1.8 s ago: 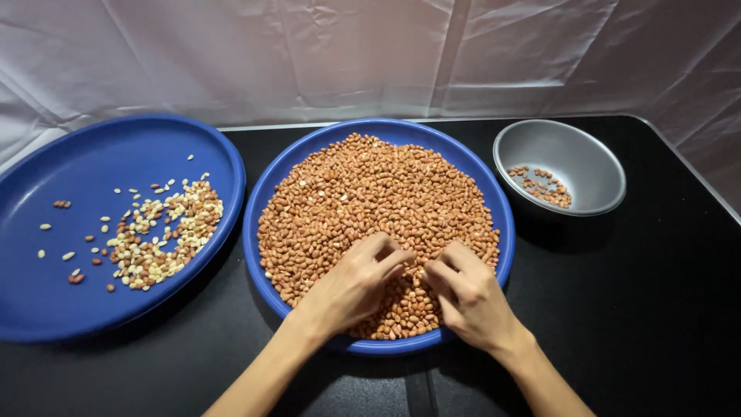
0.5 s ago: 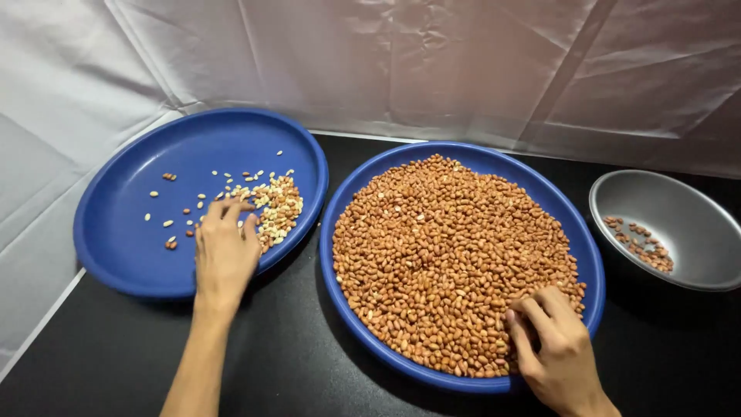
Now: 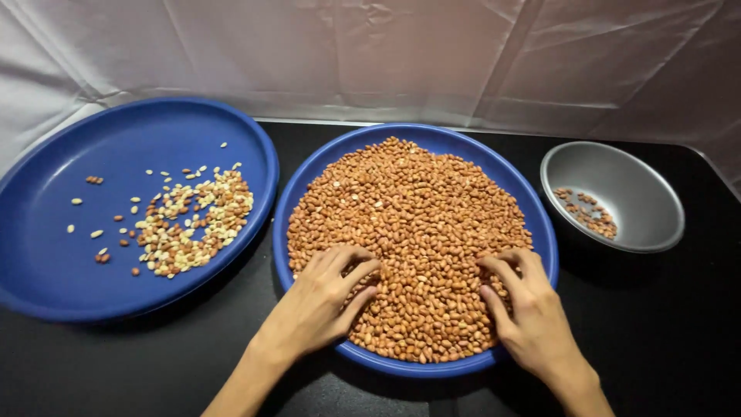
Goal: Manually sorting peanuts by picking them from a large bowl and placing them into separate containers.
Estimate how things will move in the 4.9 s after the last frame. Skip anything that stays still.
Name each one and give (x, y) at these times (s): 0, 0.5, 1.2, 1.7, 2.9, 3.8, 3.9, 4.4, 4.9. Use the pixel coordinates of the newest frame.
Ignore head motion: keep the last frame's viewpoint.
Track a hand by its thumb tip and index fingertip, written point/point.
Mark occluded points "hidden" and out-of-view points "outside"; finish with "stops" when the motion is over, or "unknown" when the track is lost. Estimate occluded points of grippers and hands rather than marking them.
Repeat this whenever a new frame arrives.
left hand: (377, 291)/(381, 272) (411, 250)/(415, 216) (410, 243)/(425, 230) (423, 240)/(425, 231) (422, 299)/(459, 280) (393, 262)/(432, 243) (403, 264)/(437, 244) (414, 263)/(430, 236) (422, 261)/(432, 240)
right hand: (483, 286)/(478, 264) (458, 256)/(444, 219) (445, 225)/(436, 234) (458, 226)/(441, 228) (466, 250)/(455, 238) (451, 269)/(437, 275) (448, 248)/(450, 255) (444, 241)/(439, 244) (443, 251)/(436, 247)

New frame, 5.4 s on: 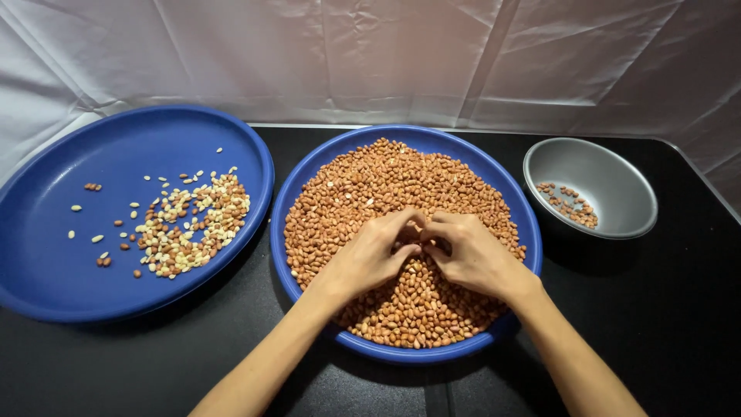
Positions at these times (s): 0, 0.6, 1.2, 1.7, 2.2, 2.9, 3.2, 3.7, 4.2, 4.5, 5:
left hand: (419, 249)/(428, 223) (423, 246)/(430, 219) (398, 236)/(400, 226) (216, 172)/(207, 152) (348, 207)/(335, 180) (379, 209)/(374, 196) (392, 209)/(399, 197) (381, 204)/(388, 194) (382, 214)/(371, 212) (390, 204)/(380, 199) (395, 202)/(397, 194)
right hand: (427, 254)/(425, 248) (428, 248)/(425, 238) (413, 246)/(420, 218) (444, 225)/(449, 219) (355, 319)/(329, 286) (418, 250)/(396, 236) (442, 216)/(434, 208) (468, 204)/(466, 201) (463, 225)/(460, 223) (444, 209)/(441, 219) (436, 207)/(416, 197)

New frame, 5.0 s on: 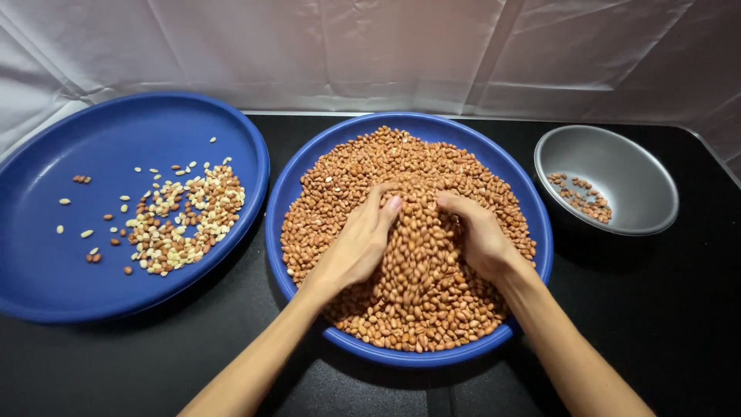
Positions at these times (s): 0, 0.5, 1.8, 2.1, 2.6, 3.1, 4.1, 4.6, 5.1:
left hand: (396, 198)/(398, 189) (395, 196)/(405, 183) (382, 191)/(377, 195) (396, 194)/(387, 191) (397, 199)/(408, 188) (397, 195)/(411, 185) (398, 218)/(414, 197) (376, 216)/(408, 207) (370, 240)/(396, 216)
right hand: (440, 202)/(419, 191) (444, 196)/(418, 187) (446, 214)/(436, 211) (421, 212)/(408, 196) (460, 245)/(417, 187) (459, 236)/(416, 195) (449, 230)/(412, 210) (448, 226)/(419, 226) (440, 224)/(426, 219)

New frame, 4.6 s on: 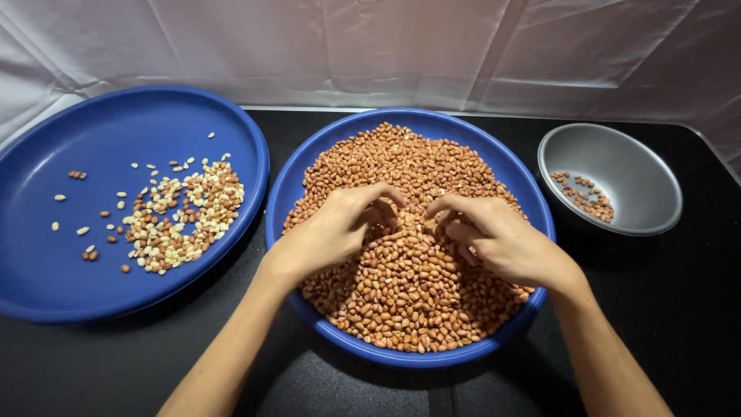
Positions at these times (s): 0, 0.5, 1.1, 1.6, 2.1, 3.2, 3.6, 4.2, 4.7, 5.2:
red-skinned peanut: hidden hidden hidden hidden (413, 229) (422, 217) (423, 219) hidden hidden hidden
left hand: (378, 216)/(411, 206) (372, 239)/(399, 215) (381, 252)/(392, 233) (374, 240)/(402, 218) (400, 236)/(418, 211) (417, 219)/(424, 173) (419, 219)/(432, 189) (384, 211)/(390, 196) (261, 184)/(255, 160) (355, 208)/(360, 191)
right hand: (452, 226)/(422, 226) (443, 223)/(428, 218) (445, 226)/(425, 227) (463, 230)/(427, 230) (422, 236)/(411, 228) (430, 222)/(428, 207) (432, 224)/(432, 206) (412, 231)/(425, 215) (364, 299)/(338, 266) (377, 276)/(365, 259)

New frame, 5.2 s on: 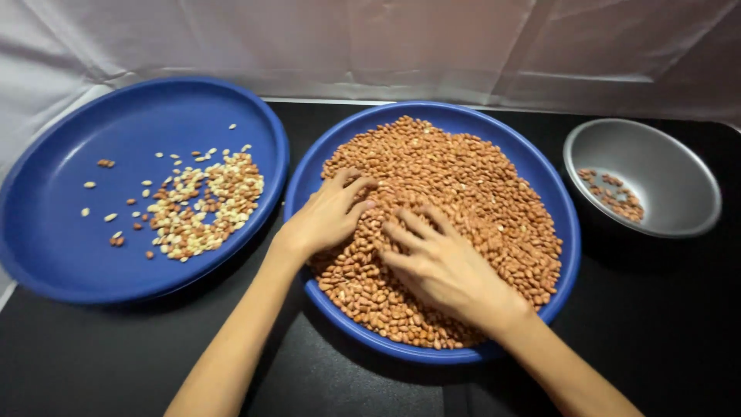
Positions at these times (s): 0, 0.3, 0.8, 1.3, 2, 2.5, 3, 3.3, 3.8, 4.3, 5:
left hand: (371, 202)/(377, 185) (365, 201)/(370, 187) (373, 202)/(374, 197) (383, 210)/(389, 207) (383, 221)/(397, 209) (407, 232)/(419, 224) (395, 249)/(414, 231) (401, 251)/(419, 233) (406, 249)/(419, 230) (399, 273)/(406, 244) (376, 236)/(392, 219)
right hand: (393, 271)/(381, 254) (431, 237)/(417, 221) (438, 236)/(441, 218) (442, 238)/(456, 232) (459, 205)/(477, 231) (463, 193)/(480, 226) (457, 195)/(478, 231) (455, 207)/(472, 232) (449, 212)/(462, 232) (451, 218)/(451, 230) (457, 217)/(450, 223)

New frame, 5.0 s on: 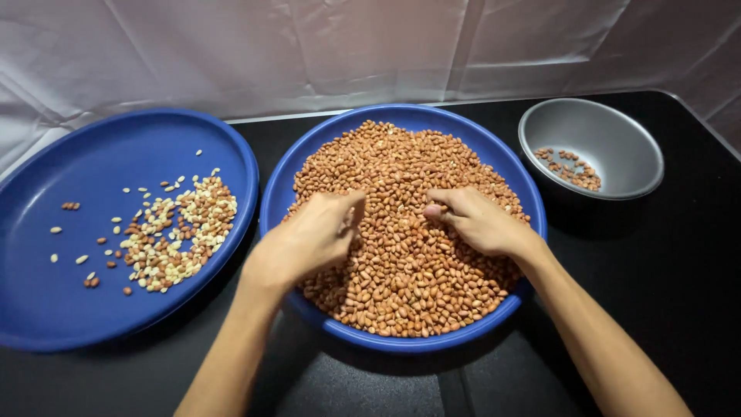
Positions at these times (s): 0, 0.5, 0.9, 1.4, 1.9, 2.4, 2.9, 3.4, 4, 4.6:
pale peanut: hidden hidden hidden hidden hidden hidden hidden (438, 215) (419, 216) (412, 215)
left hand: (351, 237)/(365, 219) (244, 197)/(246, 188) (223, 196)/(224, 174) (354, 202)/(344, 184) (373, 204)/(356, 188) (368, 200)/(368, 194) (355, 188)/(362, 192) (360, 195)/(368, 191) (424, 236)/(423, 208) (405, 229)/(415, 220)
right hand: (428, 209)/(423, 215) (430, 215)/(426, 219) (428, 215)/(425, 223) (429, 194)/(412, 186) (546, 140)/(423, 153) (441, 187)/(430, 179) (444, 226)/(443, 225) (438, 215)/(434, 215) (421, 218)/(418, 210) (410, 221)/(413, 210)

